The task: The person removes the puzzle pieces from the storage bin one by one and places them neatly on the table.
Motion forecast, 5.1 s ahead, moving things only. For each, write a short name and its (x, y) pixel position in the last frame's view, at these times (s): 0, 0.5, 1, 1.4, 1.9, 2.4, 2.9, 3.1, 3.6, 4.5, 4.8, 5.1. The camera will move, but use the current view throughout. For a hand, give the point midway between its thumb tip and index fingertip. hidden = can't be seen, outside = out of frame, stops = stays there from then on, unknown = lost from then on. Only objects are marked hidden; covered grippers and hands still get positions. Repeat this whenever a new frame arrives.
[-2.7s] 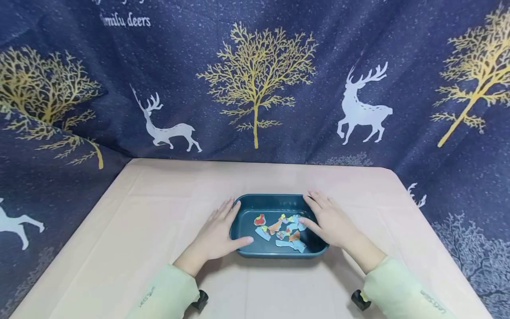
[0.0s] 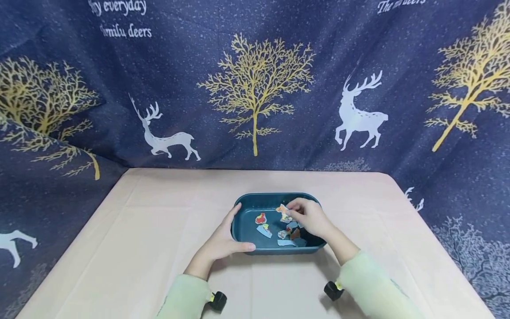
orange puzzle piece: (282, 210) (303, 202) (324, 202) (333, 205) (333, 209) stops
right hand: (286, 211) (308, 204) (329, 199) (339, 202) (340, 206) (348, 205) (341, 199) (330, 200) (309, 200) (288, 211) (288, 222) (287, 226)

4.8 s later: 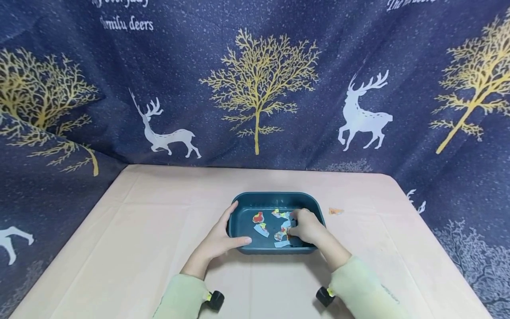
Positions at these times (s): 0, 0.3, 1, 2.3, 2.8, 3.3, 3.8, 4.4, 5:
light blue puzzle piece: hidden hidden hidden (301, 226) (299, 219) (322, 205) (348, 205) (353, 210) (351, 209)
right hand: (289, 222) (289, 226) (298, 228) (300, 221) (297, 217) (329, 201) (356, 202) (362, 206) (360, 208)

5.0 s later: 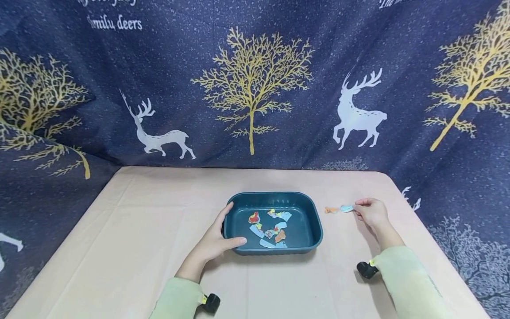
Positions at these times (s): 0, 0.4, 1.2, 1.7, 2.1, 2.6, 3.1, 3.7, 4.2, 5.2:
long light blue puzzle piece: (267, 244) (267, 244) (267, 244) (267, 244) (267, 244) (265, 243) (265, 239) (265, 239) (266, 241) (272, 221)
right hand: (356, 207) (355, 208) (322, 196) (288, 211) (271, 232) (268, 244) (270, 242) (270, 241) (271, 245) (270, 221)

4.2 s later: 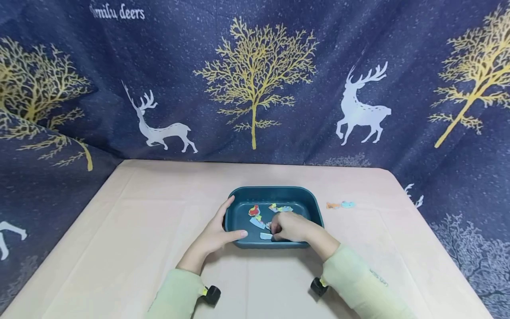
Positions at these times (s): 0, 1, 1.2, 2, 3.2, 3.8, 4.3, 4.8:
long light blue puzzle piece: (267, 236) (273, 216) (278, 211) (315, 196) (368, 199) (367, 203) stops
right hand: (272, 239) (271, 216) (274, 208) (319, 193) (376, 197) (377, 203) stops

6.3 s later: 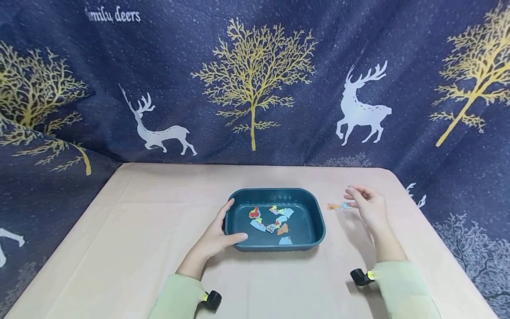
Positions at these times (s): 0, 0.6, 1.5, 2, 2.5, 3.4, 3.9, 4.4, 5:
small light blue puzzle piece: (285, 241) (285, 241) (282, 238) (279, 229) (279, 231) (286, 213) (314, 202) (334, 200) (360, 195)
right hand: (350, 187) (299, 200) (283, 239) (281, 231) (282, 231) (287, 211) (314, 200) (335, 196) (363, 196)

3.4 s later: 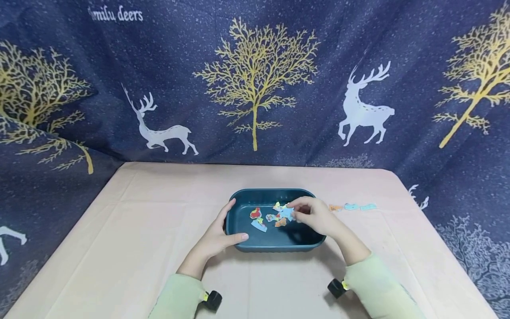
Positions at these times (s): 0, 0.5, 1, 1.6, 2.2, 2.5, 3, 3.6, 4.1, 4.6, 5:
small light blue puzzle piece: (288, 214) (315, 203) (336, 201) (362, 197) (387, 199) (386, 202) (383, 203) stops
right hand: (289, 212) (316, 201) (337, 197) (365, 197) (392, 201) (392, 202) (391, 205) (394, 205) (395, 205) (394, 204) (388, 200)

